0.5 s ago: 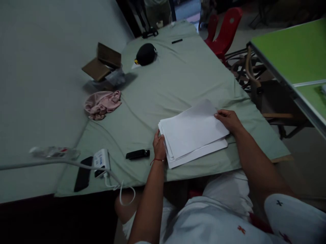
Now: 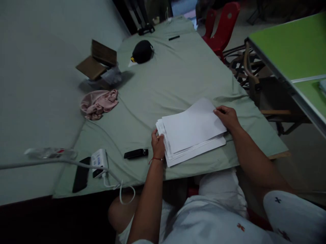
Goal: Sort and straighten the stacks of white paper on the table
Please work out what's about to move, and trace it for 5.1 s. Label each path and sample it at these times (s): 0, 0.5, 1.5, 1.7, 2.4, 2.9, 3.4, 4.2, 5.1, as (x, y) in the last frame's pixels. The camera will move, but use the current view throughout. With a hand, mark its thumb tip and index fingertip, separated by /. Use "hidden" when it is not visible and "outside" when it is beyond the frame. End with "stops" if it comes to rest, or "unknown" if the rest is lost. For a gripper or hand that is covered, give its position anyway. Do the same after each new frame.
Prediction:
stack of white paper: (193, 131) (191, 133) (180, 114) (184, 119) (185, 116) (185, 128) (182, 127) (187, 135) (193, 143)
right hand: (214, 111)/(214, 112) (209, 114)/(209, 116) (206, 114)/(207, 108) (206, 120)/(207, 114) (204, 121)/(204, 117) (204, 116)/(206, 117) (201, 125)/(203, 125) (186, 115)/(184, 114) (186, 122)/(182, 120)

